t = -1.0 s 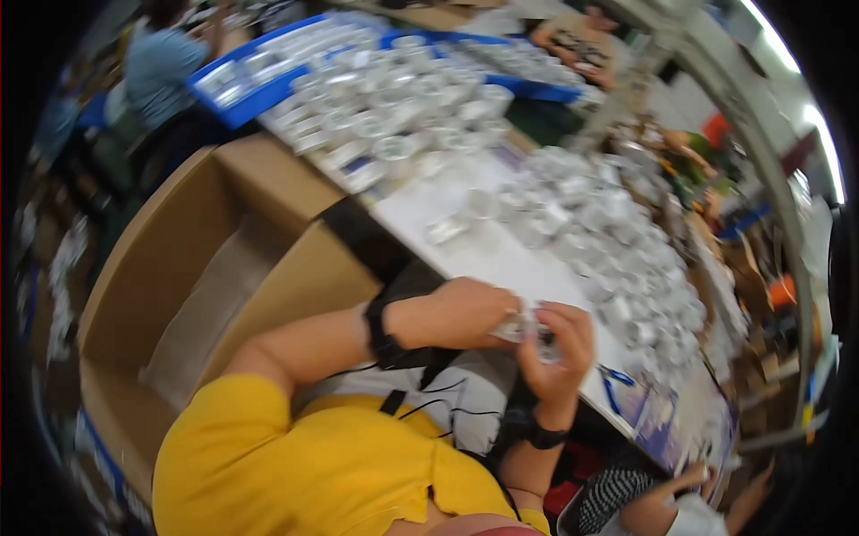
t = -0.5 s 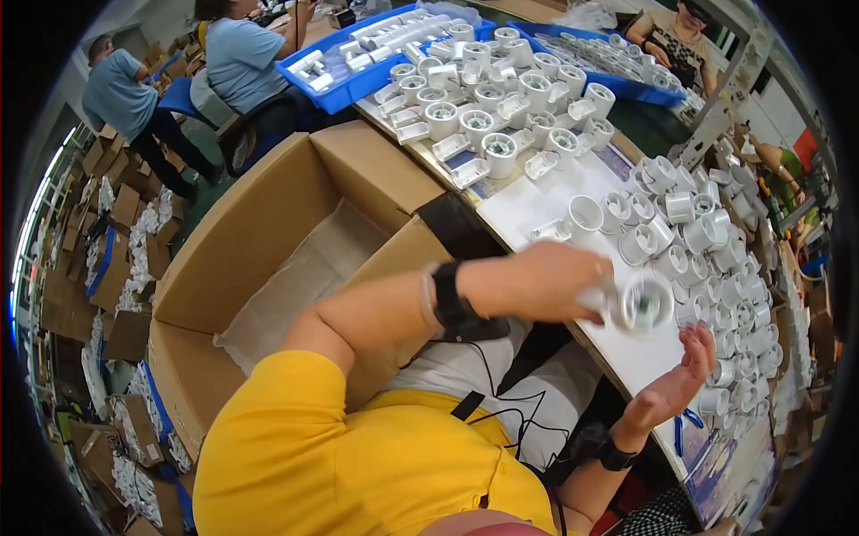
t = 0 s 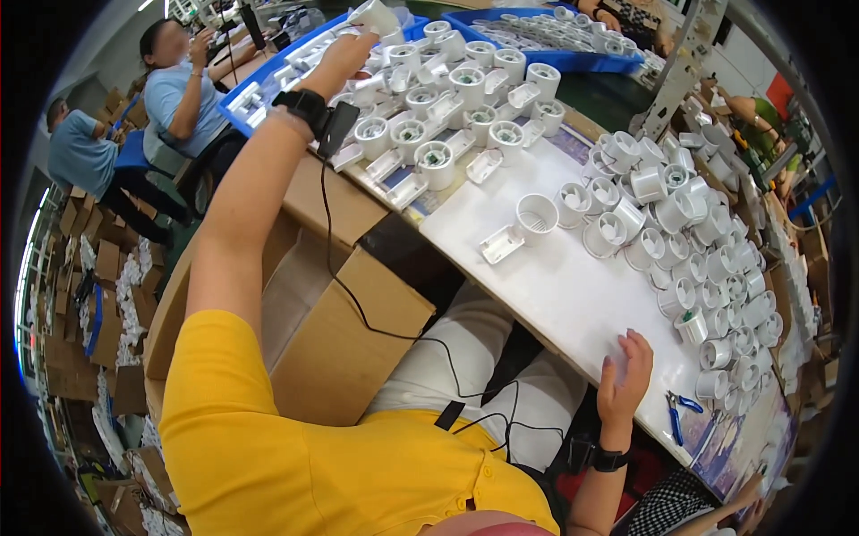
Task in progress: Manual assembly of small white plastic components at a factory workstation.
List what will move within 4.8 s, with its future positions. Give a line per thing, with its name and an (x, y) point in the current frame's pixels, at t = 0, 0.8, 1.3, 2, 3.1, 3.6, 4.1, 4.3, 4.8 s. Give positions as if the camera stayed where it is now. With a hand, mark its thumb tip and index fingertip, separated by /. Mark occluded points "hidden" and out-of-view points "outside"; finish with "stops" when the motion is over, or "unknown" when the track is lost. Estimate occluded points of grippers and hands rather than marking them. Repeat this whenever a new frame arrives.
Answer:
white fan housing with handle and green circuit board: (377, 20) (445, 41) (451, 39) outside hidden hidden hidden hidden hidden
left hand: (377, 35)/(375, 50) (425, 42)/(412, 40) (442, 45)/(413, 33) unknown
right hand: (617, 360)/(627, 341) (608, 371)/(614, 359) (610, 366)/(614, 357) (608, 353)/(615, 347) (608, 348)/(612, 345) stops

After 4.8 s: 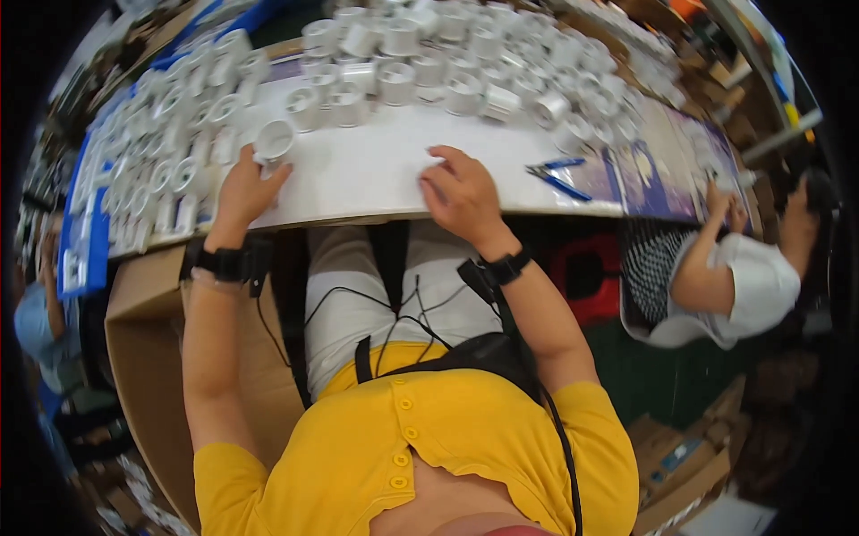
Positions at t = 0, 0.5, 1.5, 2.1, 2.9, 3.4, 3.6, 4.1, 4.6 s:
empty white fan housing with grille and handle: (274, 142) (359, 125) (354, 132) (346, 126) (363, 124) (365, 123) (360, 120) (370, 120) (371, 121)
white cylindrical fan motor insert with wires: (501, 105) (498, 106) (437, 146) (416, 158) (385, 176) stops
left hand: (286, 170)/(258, 148) (366, 160)/(363, 139) (368, 160)/(361, 140) (361, 148)/(345, 125) (368, 154)/(359, 117) (370, 153)/(357, 118) (361, 150)/(351, 115) (368, 147)/(370, 118) (368, 145)/(373, 122)
right hand: (429, 182)/(429, 178) (488, 115)/(495, 84) (444, 160)/(436, 121) (404, 143)/(404, 138) (376, 145)/(369, 139) (375, 147)/(366, 138) (376, 150)/(362, 140) (392, 151)/(377, 139) (388, 151)/(379, 142)

